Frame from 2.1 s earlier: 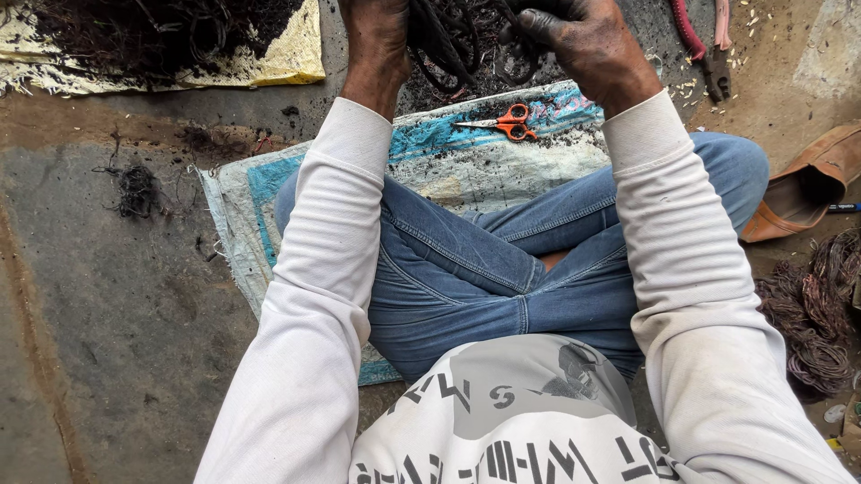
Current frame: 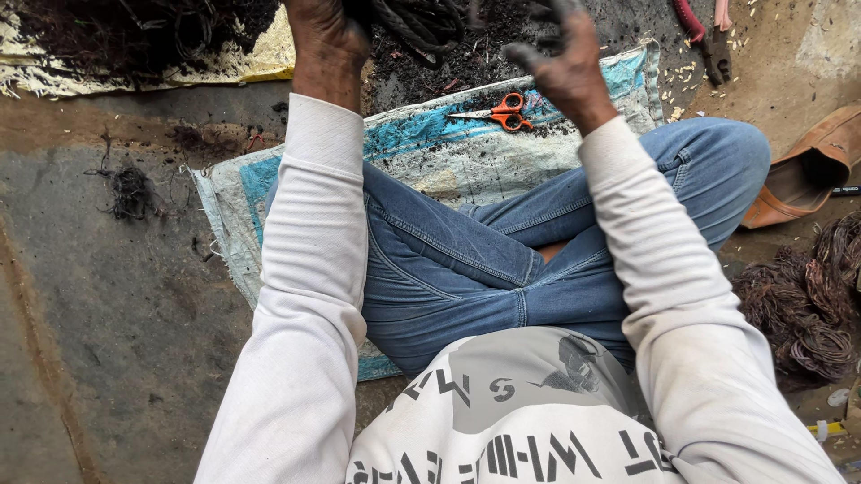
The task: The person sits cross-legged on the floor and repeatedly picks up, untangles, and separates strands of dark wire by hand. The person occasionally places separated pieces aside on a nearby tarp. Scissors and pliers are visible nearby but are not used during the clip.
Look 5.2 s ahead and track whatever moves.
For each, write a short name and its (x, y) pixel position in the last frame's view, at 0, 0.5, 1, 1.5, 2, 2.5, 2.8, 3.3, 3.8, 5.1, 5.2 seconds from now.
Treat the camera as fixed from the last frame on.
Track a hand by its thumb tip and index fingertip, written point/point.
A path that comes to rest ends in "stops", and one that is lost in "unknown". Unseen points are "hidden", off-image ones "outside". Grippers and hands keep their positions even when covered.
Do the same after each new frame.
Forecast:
bundle of black wire: hidden (367, 10) (373, 18) (305, 5) outside outside outside outside outside (413, 3) (430, 10)
right hand: (507, 42)/(523, 0) (499, 21)/(484, 0) outside (514, 29)/outside (465, 70)/(456, 68) (482, 45)/(481, 32) (508, 17)/(501, 13) outside (543, 5)/outside (493, 33)/(497, 20) (490, 37)/(486, 22)

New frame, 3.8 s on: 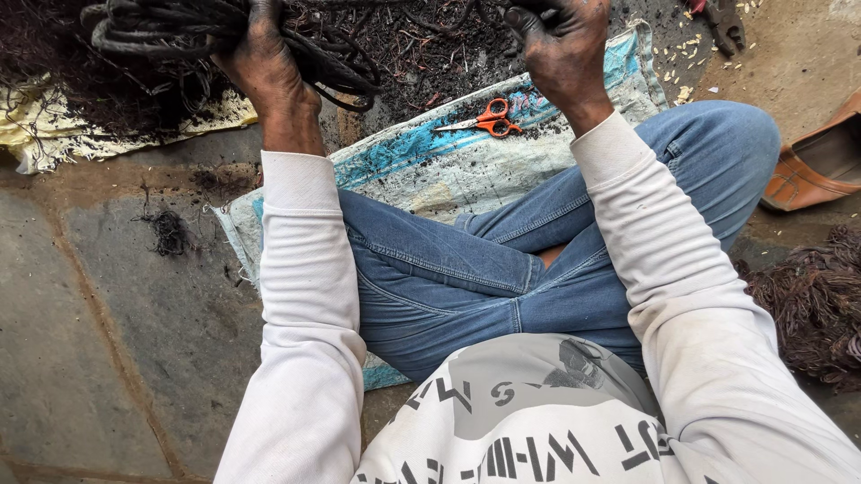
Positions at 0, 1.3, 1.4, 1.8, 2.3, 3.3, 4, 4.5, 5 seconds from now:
bundle of black wire: (262, 30) (372, 38) (389, 42) (391, 51) (397, 54) (409, 52) (364, 31) (285, 18) outside
left hand: (276, 7)/outside (397, 33)/(384, 22) (416, 37)/(403, 23) (401, 33)/(384, 18) (414, 46)/(406, 28) (438, 44)/(427, 40) (382, 24)/(359, 9) (298, 19)/outside (392, 15)/outside
right hand: (512, 10)/(508, 4) (454, 56)/(454, 43) (452, 60)/(443, 47) (449, 72)/(450, 44) (469, 38)/(464, 36) (467, 35)/(460, 32) (533, 13)/(529, 1) outside outside

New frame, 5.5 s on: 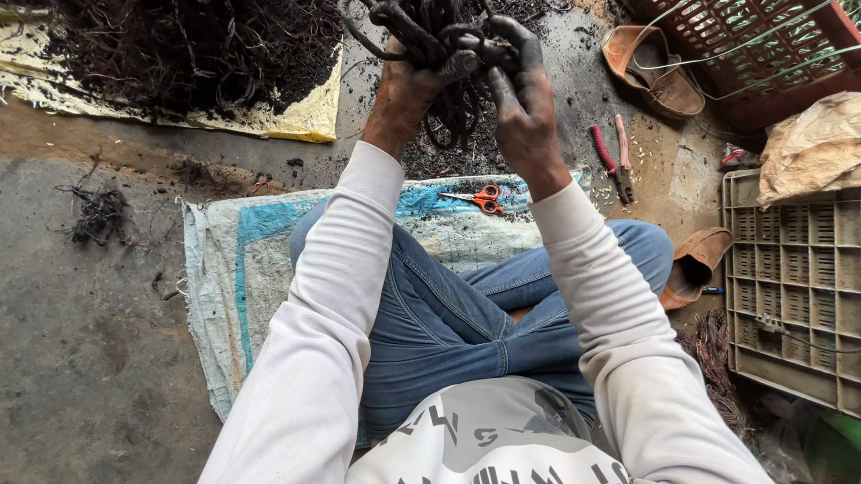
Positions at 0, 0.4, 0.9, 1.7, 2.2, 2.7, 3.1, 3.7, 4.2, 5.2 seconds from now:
bundle of black wire: (437, 51) (428, 47) (421, 42) (412, 61) (388, 73) (399, 83) (429, 100) (431, 114) (423, 117) (426, 123)
left hand: (471, 63)/(458, 42) (447, 47)/(432, 27) (432, 45)/(421, 30) (419, 52)/(415, 42) (384, 46)/(387, 43) (399, 61)/(398, 53) (432, 88)/(425, 80) (423, 94)/(417, 87) (408, 91)/(405, 88) unknown
right hand: (495, 70)/(494, 16) (569, 139)/(586, 106) (495, 155)/(503, 140) (568, 132)/(564, 132) (563, 145)/(556, 136) (550, 148)/(546, 132) (488, 151)/(503, 134) (494, 150)/(501, 142) (498, 148)/(497, 139) (500, 149)/(504, 140)

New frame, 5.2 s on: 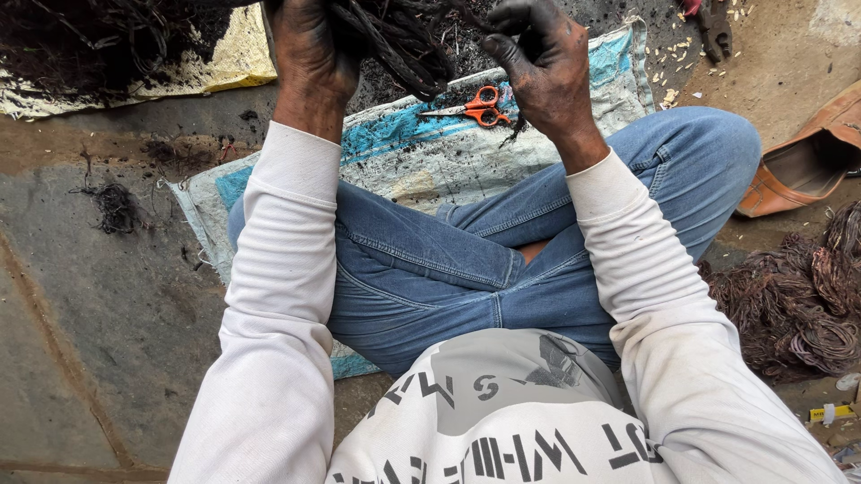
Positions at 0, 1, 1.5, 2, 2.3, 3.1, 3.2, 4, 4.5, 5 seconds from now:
bundle of black wire: (370, 27) (319, 21) (294, 18) (290, 20) (299, 17) (446, 40) (451, 34) (483, 33) (435, 1) outside
right hand: (486, 39)/(493, 21) (480, 47)/(500, 0) (505, 31)/(499, 27) (518, 40)/(513, 15) (490, 71)/(491, 53) (505, 29)/outside (504, 32)/outside (557, 33)/outside outside (483, 66)/outside

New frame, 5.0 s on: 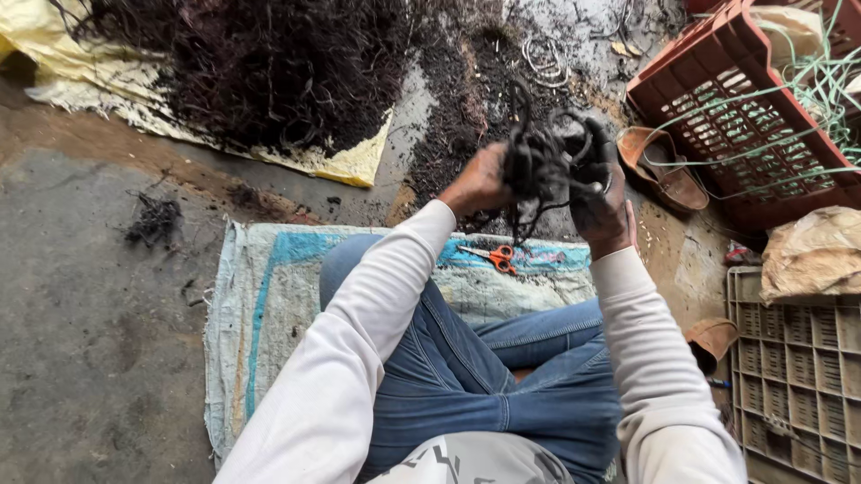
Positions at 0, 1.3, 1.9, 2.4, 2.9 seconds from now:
bundle of black wire: (545, 161) (484, 121) (474, 117) (458, 116) (540, 128)
left hand: (532, 195)/(533, 166) (508, 134)/(503, 117) (502, 112)/(492, 99) (484, 112)/(465, 93) (507, 121)/(506, 101)
right hand: (587, 185)/(583, 117) (472, 211)/(516, 141) (477, 174)/(495, 155) (463, 184)/(475, 157) (528, 171)/(539, 154)

